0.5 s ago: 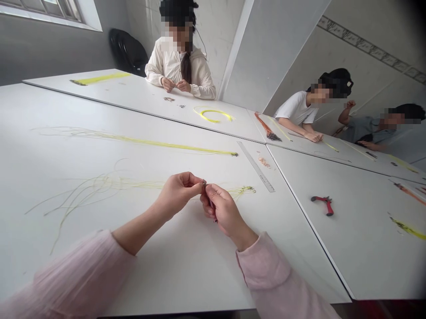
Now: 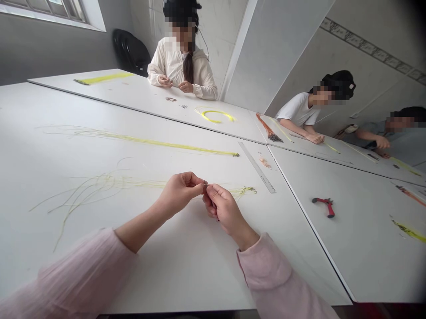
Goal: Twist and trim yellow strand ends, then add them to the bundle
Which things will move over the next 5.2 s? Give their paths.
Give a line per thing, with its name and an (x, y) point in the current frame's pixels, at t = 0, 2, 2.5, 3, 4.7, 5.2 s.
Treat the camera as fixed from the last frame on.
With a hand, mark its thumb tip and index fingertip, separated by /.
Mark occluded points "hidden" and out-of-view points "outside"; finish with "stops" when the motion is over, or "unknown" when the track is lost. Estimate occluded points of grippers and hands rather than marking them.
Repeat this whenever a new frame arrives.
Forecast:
small red-handled pliers: (212, 203) hidden (248, 154) (260, 181) (300, 190) (269, 191)
thin yellow strand: (203, 184) hidden (156, 143) hidden hidden hidden

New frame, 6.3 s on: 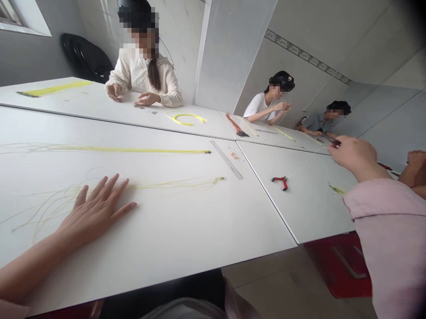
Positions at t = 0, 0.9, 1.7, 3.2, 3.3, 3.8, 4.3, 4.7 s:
small red-handled pliers: (335, 143) (198, 179) (198, 182) (195, 188) (192, 188) (191, 188) (186, 190) (189, 187)
left hand: (128, 204)/(126, 182) (180, 187)/(182, 187) (174, 184)/(174, 188) (177, 184)/(176, 191) (178, 184)/(176, 190) (178, 186)/(177, 192) (177, 185)/(177, 192) (171, 180)/(173, 185)
right hand: (327, 146)/(329, 148) (188, 183)/(191, 182) (186, 185)/(186, 186) (184, 185)/(185, 189) (182, 187)/(185, 190) (180, 191)/(184, 194) (180, 193)/(185, 197) (179, 191)/(182, 195)

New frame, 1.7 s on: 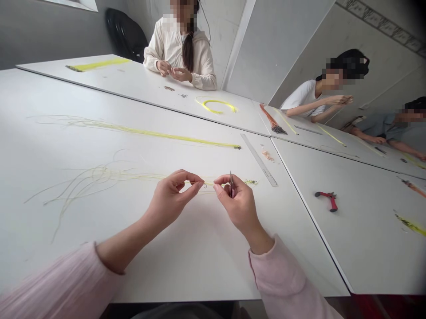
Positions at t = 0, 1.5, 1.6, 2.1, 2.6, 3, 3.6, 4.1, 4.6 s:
small red-handled pliers: (232, 186) (226, 193) (223, 193) (221, 191) (215, 193) (219, 190) (221, 188) (226, 185) (228, 184)
right hand: (216, 187)/(216, 188) (214, 187)/(214, 191) (211, 189)/(213, 193) (208, 192)/(212, 198) (207, 195)/(213, 202) (207, 193)/(210, 199) (207, 188)/(210, 192) (212, 186)/(213, 189) (215, 182)/(215, 188)

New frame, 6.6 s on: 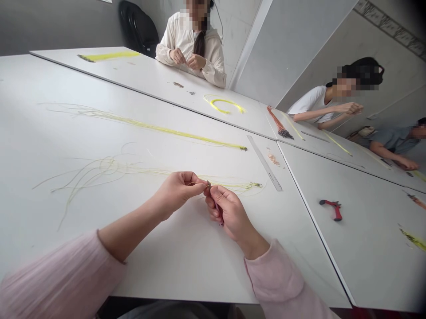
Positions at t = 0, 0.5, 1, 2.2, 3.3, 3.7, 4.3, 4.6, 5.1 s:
small red-handled pliers: (216, 204) (215, 204) (215, 204) (212, 202) (223, 187) (233, 184) (214, 202) stops
left hand: (211, 183)/(203, 190) (210, 183)/(202, 190) (210, 182)/(203, 189) (211, 181)/(204, 191) (213, 186)/(213, 193) (210, 186)/(204, 194) (211, 184)/(206, 191) stops
right hand: (212, 187)/(207, 197) (213, 187)/(206, 195) (212, 187)/(206, 195) (212, 187)/(206, 195) (213, 186)/(212, 190) (220, 182)/(222, 190) (214, 184)/(206, 198) stops

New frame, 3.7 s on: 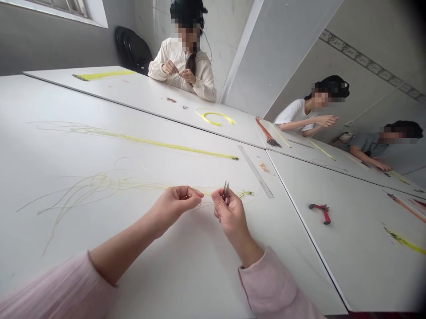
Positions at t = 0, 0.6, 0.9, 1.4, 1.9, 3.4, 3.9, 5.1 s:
small red-handled pliers: (226, 194) (208, 213) (207, 213) (207, 215) (207, 215) (219, 197) (215, 202) (213, 202)
left hand: (203, 198)/(198, 206) (204, 196)/(199, 204) (203, 196)/(197, 203) (203, 197)/(197, 203) (203, 198)/(196, 205) (206, 195)/(208, 200) (208, 200)/(205, 205) (207, 199)/(207, 205)
right hand: (213, 193)/(215, 201) (207, 196)/(200, 210) (207, 196)/(200, 210) (206, 197)/(199, 211) (206, 198)/(197, 211) (207, 199)/(211, 205) (203, 203)/(209, 210) (201, 206)/(207, 212)

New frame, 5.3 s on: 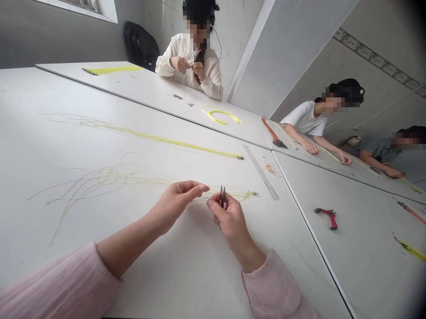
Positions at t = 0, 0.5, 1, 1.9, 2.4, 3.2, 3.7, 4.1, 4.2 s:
small red-handled pliers: (222, 198) (220, 197) (209, 197) stops
left hand: (207, 188)/(210, 193) (210, 191)/(211, 198) (208, 192)/(208, 196) (205, 195)/(206, 199) (208, 193)/(208, 196) (206, 195)/(208, 200) stops
right hand: (209, 200)/(214, 206) (208, 197)/(208, 203) (209, 201)/(201, 201) (208, 202)/(206, 209) (209, 201)/(204, 203) (209, 201)/(204, 207) stops

